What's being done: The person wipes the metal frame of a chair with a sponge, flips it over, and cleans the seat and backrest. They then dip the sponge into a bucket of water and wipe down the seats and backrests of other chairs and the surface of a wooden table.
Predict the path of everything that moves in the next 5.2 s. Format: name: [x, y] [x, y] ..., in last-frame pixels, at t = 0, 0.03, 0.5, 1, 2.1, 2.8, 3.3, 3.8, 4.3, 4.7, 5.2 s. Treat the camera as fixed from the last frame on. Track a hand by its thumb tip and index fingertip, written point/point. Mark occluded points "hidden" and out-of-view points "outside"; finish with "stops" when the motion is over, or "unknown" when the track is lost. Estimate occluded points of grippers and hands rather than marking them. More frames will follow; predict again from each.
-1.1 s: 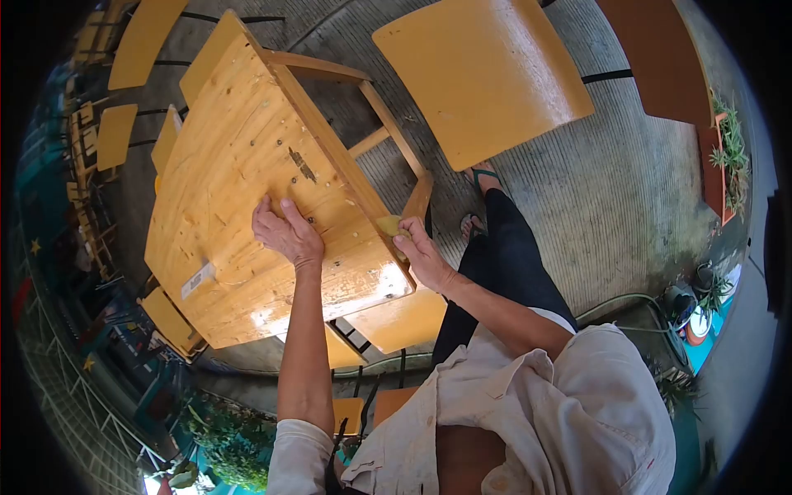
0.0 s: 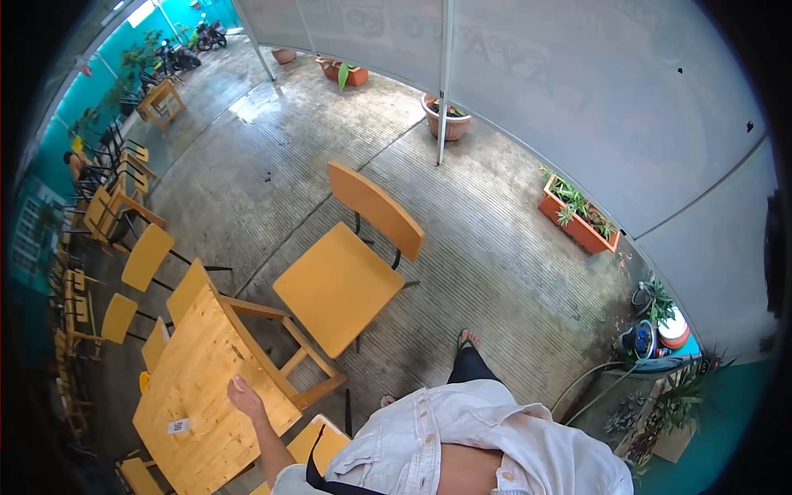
yellow sponge: hidden hidden [568, 316] hidden [383, 122] [255, 173] [225, 261] [215, 297] [190, 335] [191, 332] [157, 392]
left hand: [240, 376]/[235, 380] [248, 377]/[240, 382] [391, 282]/[374, 285] [378, 198]/[374, 210] [378, 192]/[365, 207] [351, 226]/[365, 245] [267, 244]/[275, 261] [199, 323]/[199, 336] [176, 356]/[177, 368] [163, 391]/[165, 399] [163, 396]/[165, 402]
right hand: [538, 404]/[536, 405] [537, 403]/[535, 404] [570, 305]/[567, 307] [554, 238]/[556, 242] [385, 119]/[382, 122] [250, 169]/[252, 176] [221, 261]/[223, 262] [220, 298]/[216, 299] [195, 328]/[192, 329] [193, 330]/[189, 328] [158, 393]/[155, 390]

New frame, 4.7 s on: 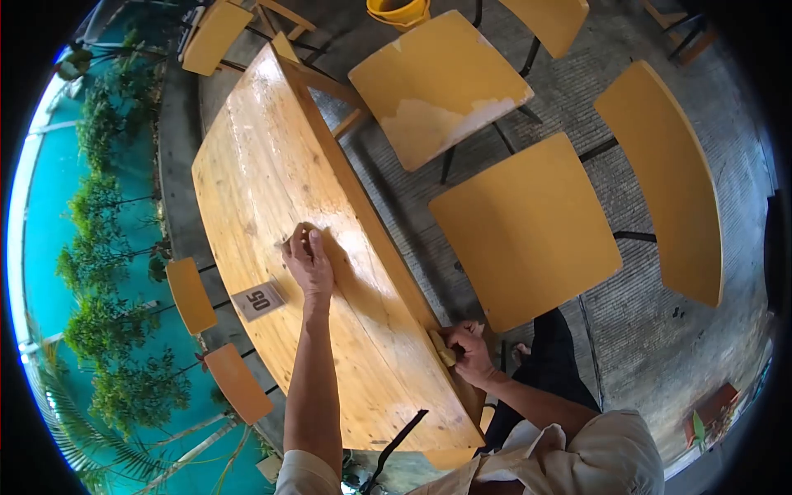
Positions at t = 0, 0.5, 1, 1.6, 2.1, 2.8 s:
yellow sponge: [442, 348] [333, 140] [293, 63] [263, 37] [292, 93] [446, 386]
left hand: [315, 233]/[303, 229] [309, 218]/[300, 225] [314, 224]/[301, 226] [314, 224]/[300, 225] [309, 218]/[298, 222] [363, 417]/[355, 402]
right hand: [446, 347]/[450, 346] [333, 142]/[335, 134] [293, 66]/[291, 60] [275, 38]/[274, 33] [306, 96]/[303, 91] [460, 389]/[460, 388]

